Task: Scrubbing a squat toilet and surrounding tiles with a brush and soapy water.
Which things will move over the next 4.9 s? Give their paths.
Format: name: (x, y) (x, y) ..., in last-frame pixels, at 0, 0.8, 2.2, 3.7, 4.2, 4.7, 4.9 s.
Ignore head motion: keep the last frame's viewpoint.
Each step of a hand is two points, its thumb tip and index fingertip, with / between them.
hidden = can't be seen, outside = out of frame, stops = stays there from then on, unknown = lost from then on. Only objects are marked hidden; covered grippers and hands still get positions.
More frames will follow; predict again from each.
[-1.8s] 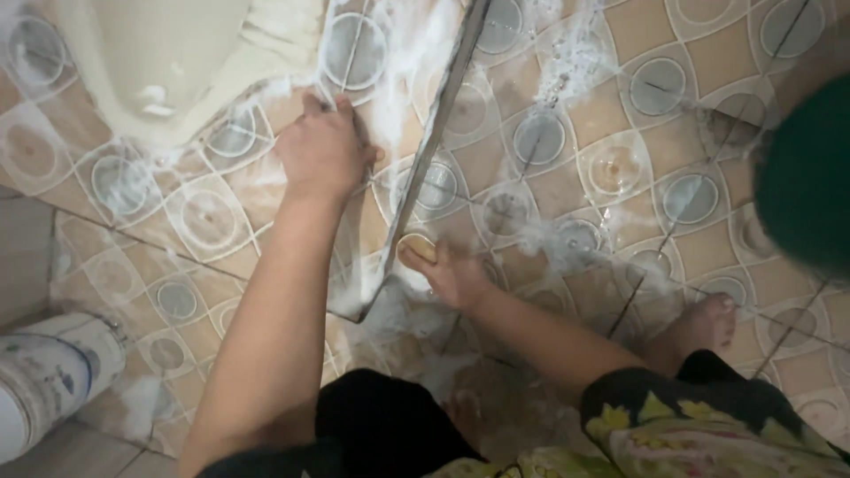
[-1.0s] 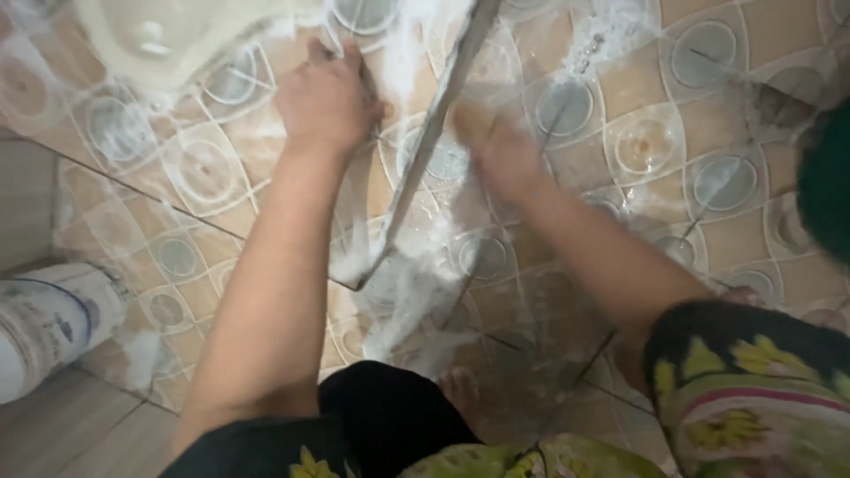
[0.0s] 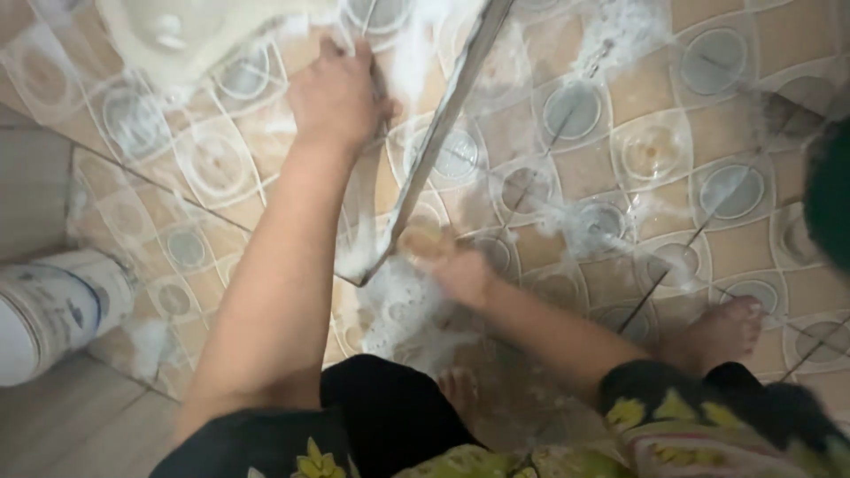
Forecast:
wooden scrub brush with cream bristles: (425, 244) (506, 57) (480, 105) (432, 215) (405, 261) (386, 285) (454, 165)
left hand: (393, 105)/(361, 46) (395, 112)/(364, 38) (400, 109)/(369, 33) (400, 113)/(370, 37) (398, 112)/(370, 38) (399, 116)/(369, 45) (400, 121)/(372, 51)
right hand: (445, 253)/(432, 223) (488, 84)/(536, 48) (483, 98)/(520, 71) (436, 185)/(462, 174) (414, 231)/(445, 211) (403, 254)/(424, 246) (455, 156)/(472, 146)

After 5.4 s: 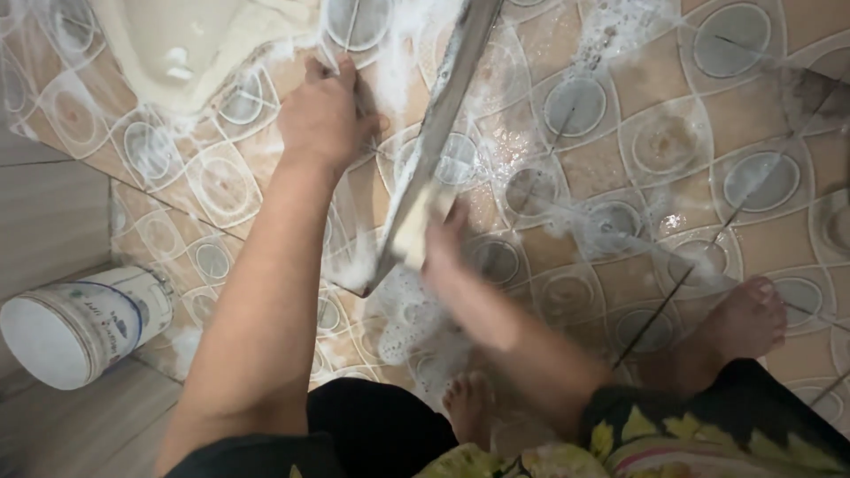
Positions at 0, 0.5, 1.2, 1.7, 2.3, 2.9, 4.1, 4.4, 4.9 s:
wooden scrub brush with cream bristles: (425, 223) (410, 266) (464, 131) (479, 90) outside (698, 68) outside outside outside
right hand: (432, 203)/(448, 193) (426, 221)/(438, 214) (446, 146)/(481, 122) (468, 102)/(499, 72) outside (700, 79)/(715, 45) outside outside outside

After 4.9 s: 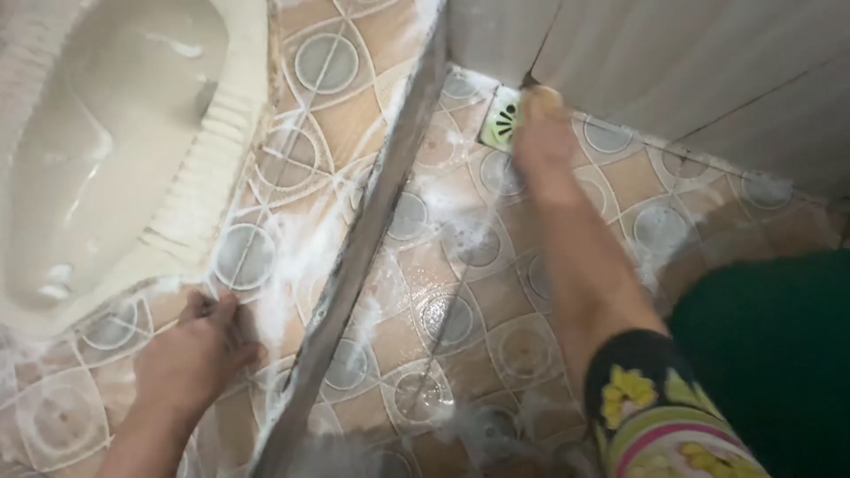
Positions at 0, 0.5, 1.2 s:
wooden scrub brush with cream bristles: (543, 108) (539, 103) (504, 80)
right hand: (523, 130)/(537, 91) (526, 136)/(526, 93) (529, 111)/(486, 85)

